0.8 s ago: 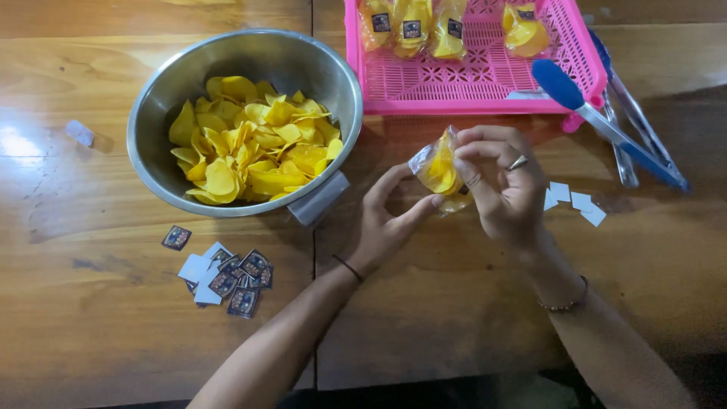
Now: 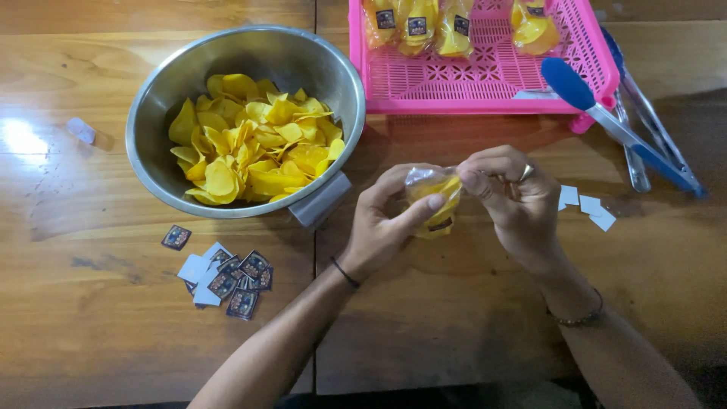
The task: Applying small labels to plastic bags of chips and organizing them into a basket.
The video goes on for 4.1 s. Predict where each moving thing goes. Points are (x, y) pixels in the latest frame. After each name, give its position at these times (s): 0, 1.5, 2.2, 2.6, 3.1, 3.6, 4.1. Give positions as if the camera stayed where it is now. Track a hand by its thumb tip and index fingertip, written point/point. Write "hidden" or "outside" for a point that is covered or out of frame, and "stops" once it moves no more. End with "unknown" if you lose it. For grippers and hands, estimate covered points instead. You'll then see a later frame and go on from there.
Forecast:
labeled clear bag of yellow chips: (435, 202) (422, 216) (425, 215) (428, 217) (424, 218) (417, 211) (408, 211)
left hand: (448, 199)/(442, 176) (397, 177)/(417, 159) (409, 183)/(421, 170) (418, 188)/(419, 177) (414, 183)/(415, 177) (395, 169)/(399, 168) (377, 170)/(383, 173)
right hand: (457, 172)/(459, 168) (468, 188)/(451, 172) (466, 171)/(466, 174) (463, 173)/(464, 173) (461, 175)/(461, 173) (454, 165)/(442, 165) (440, 179)/(428, 172)

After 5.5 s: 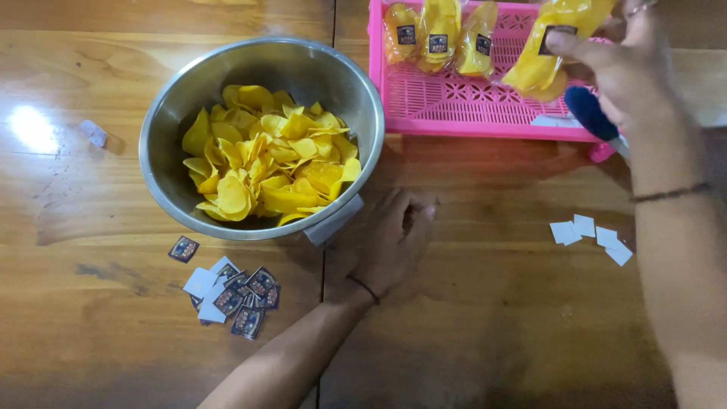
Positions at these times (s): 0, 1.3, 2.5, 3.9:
labeled clear bag of yellow chips: (554, 43) (515, 46) (504, 41) (511, 47)
right hand: (552, 44)/(584, 4) (522, 29)/(539, 27) (481, 83)/(501, 24) (543, 71)/(561, 30)

